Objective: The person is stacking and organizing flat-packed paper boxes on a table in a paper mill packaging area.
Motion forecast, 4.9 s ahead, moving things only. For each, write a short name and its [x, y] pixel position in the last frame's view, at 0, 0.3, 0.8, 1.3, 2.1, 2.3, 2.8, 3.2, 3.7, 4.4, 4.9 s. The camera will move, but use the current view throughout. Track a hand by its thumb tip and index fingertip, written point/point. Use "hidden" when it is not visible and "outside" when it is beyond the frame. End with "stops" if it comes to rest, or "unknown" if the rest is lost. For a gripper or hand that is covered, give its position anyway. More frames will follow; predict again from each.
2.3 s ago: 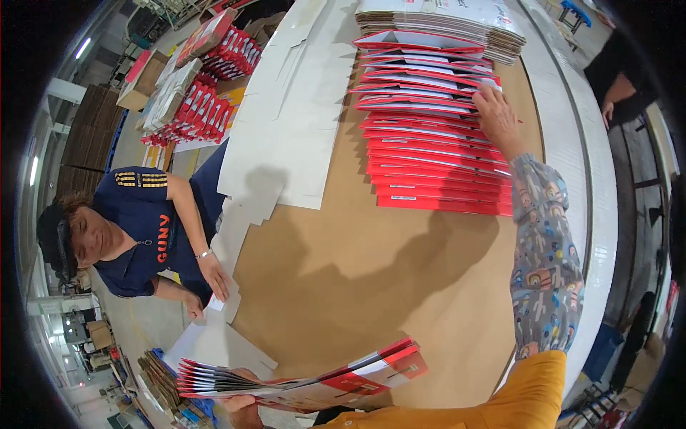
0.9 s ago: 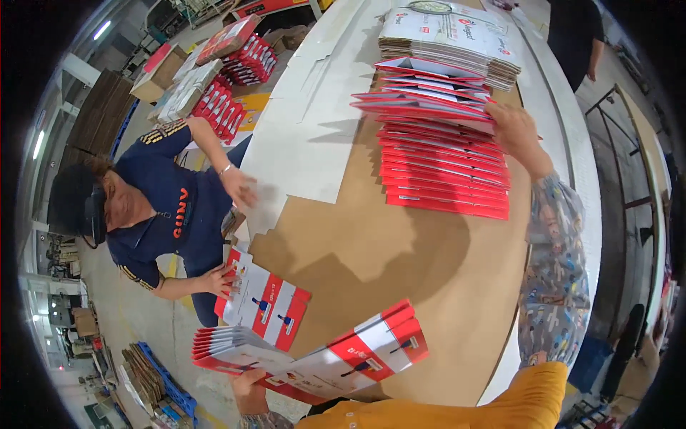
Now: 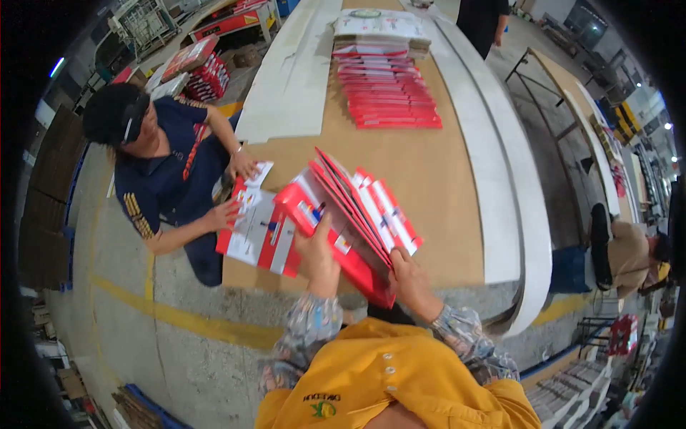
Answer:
stack of red and white flat-packed boxes: [327, 236] [346, 208] [359, 189] [359, 191] [448, 235] [459, 254] [438, 319] [436, 333] [450, 389] [440, 404] [421, 389]
small bunch of red and white flat boxes: [364, 214] [386, 211] [392, 198] [389, 208] hidden hidden hidden hidden hidden hidden hidden
left hand: [329, 217]/[312, 207] [349, 192]/[345, 185] [366, 186]/[353, 173] [365, 197]/[358, 182] [452, 227]/[453, 207] [452, 258]/[464, 233] [477, 297]/[489, 294] [485, 311]/[488, 311] [501, 380]/[502, 376] [467, 408]/[484, 406] [463, 402]/[463, 403]
right hand: [396, 268]/[398, 258] [379, 285]/[380, 271] [356, 264]/[359, 253] [359, 232]/[393, 204] [406, 256]/[435, 244] [406, 261]/[434, 253] [475, 320]/[490, 334] [477, 342]/[475, 337] [481, 398]/[477, 398] [447, 411]/[441, 417] [443, 398]/[442, 402]

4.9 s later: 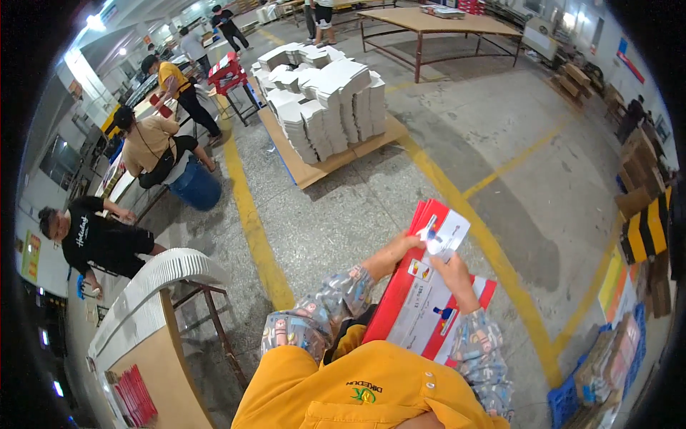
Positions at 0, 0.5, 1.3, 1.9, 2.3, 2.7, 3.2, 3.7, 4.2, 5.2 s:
stack of red and white flat-packed boxes: [423, 290] [445, 277] [473, 220] [501, 170] [505, 150] [511, 125] [528, 113] [531, 95] [529, 71] [494, 56]
left hand: [424, 245]/[431, 237] [440, 242]/[438, 236] [471, 187]/[467, 187] [496, 147]/[492, 145] [504, 135]/[501, 135] [502, 114]/[499, 114] [528, 103]/[525, 102] [528, 90]/[524, 88] [527, 71]/[517, 63] [485, 67]/[479, 64]
right hand: [433, 259]/[440, 253] [447, 251]/[455, 241] [477, 190]/[491, 177] [503, 142]/[517, 133] [504, 109]/[506, 108] [506, 91]/[510, 85] [530, 94]/[534, 98] [531, 80]/[533, 83] [527, 63]/[525, 62] [498, 49]/[491, 42]

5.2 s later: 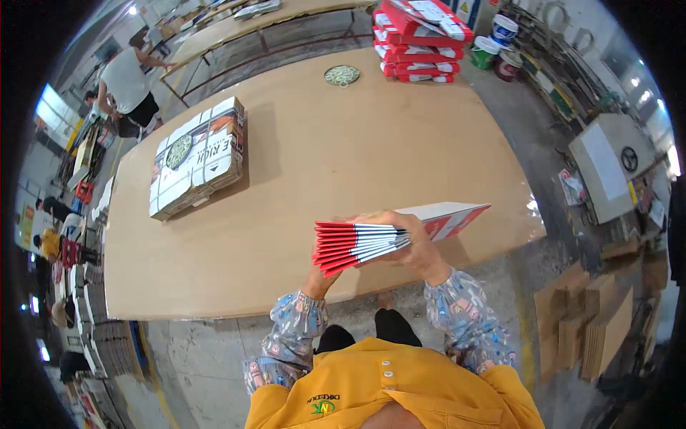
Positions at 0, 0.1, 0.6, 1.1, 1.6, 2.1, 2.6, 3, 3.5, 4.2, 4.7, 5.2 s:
stack of red and white flat-packed boxes: [386, 238] [385, 236] [412, 260] [438, 235] [519, 266] [507, 285] [497, 296] [493, 269] [355, 166] [229, 175] [208, 201] [194, 206]
rubber band: hidden hidden hidden hidden hidden hidden hidden hidden hidden hidden [203, 128] [200, 150]
left hand: [355, 249]/[347, 233] [355, 250]/[345, 237] [390, 270]/[384, 253] [421, 244]/[411, 222] [501, 271]/[495, 248] [522, 269]/[520, 255] [519, 268]/[513, 259] [507, 233]/[497, 216] [322, 161]/[308, 152] [208, 193]/[191, 204] [199, 218]/[188, 230] [188, 220]/[190, 226]
right hand: [364, 261]/[360, 224] [367, 258]/[361, 224] [401, 282]/[397, 252] [449, 265]/[490, 186] [550, 209]/[556, 229] [536, 205]/[539, 221] [525, 218]/[526, 233] [498, 174]/[498, 183] [409, 86]/[412, 74] [243, 119]/[244, 121] [216, 139]/[217, 140] [208, 135]/[207, 135]

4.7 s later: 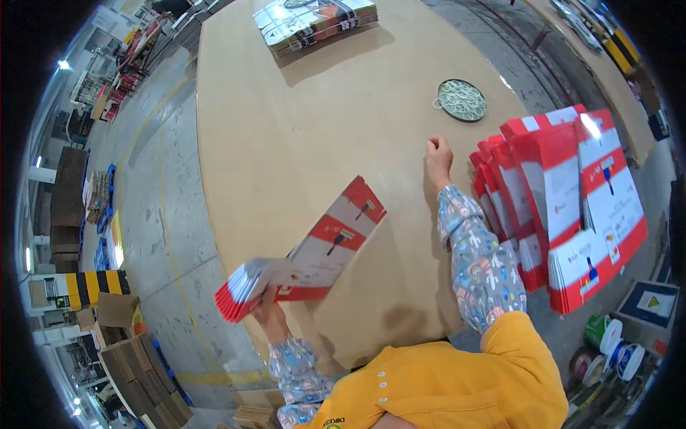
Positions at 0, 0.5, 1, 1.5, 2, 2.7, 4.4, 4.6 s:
stack of red and white flat-packed boxes: [305, 263] [283, 260] [260, 372] outside outside outside outside outside
rubber band: [437, 103] [378, 187] [273, 337] outside outside hidden outside outside
left hand: [272, 287]/[251, 276] [252, 295]/[252, 293] [247, 389]/[243, 382] outside outside outside outside outside
right hand: [428, 141]/[429, 141] [433, 107]/[432, 103] [247, 341]/[249, 337] [224, 411]/[226, 411] [229, 424]/[230, 421] outside outside outside

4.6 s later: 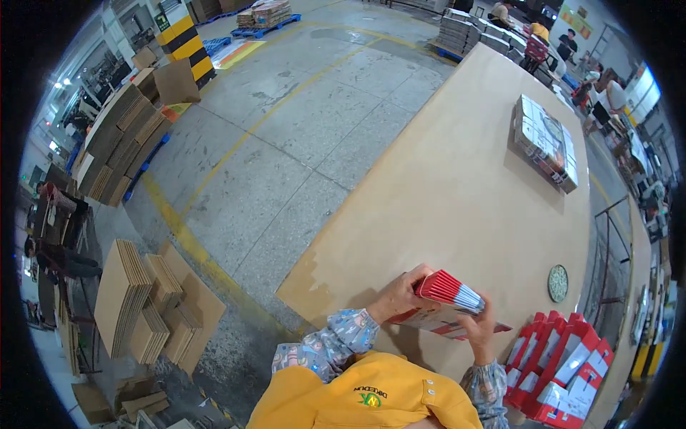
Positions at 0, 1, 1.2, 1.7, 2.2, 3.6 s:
stack of red and white flat-packed boxes: [445, 304] [459, 268] [463, 262] [462, 268] [463, 272] [429, 283]
rubber band: [463, 292] [461, 214] [463, 201] [467, 211] [470, 222] [420, 236]
left hand: [438, 309]/[439, 284] [439, 271]/[439, 252] [445, 258]/[444, 244] [447, 256]/[442, 249] [446, 263]/[434, 256] [409, 286]/[397, 280]
right hand: [464, 312]/[470, 300] [523, 283]/[513, 279] [518, 284]/[507, 279] [498, 290]/[495, 288] [480, 274]/[488, 268] [387, 340]/[377, 331]

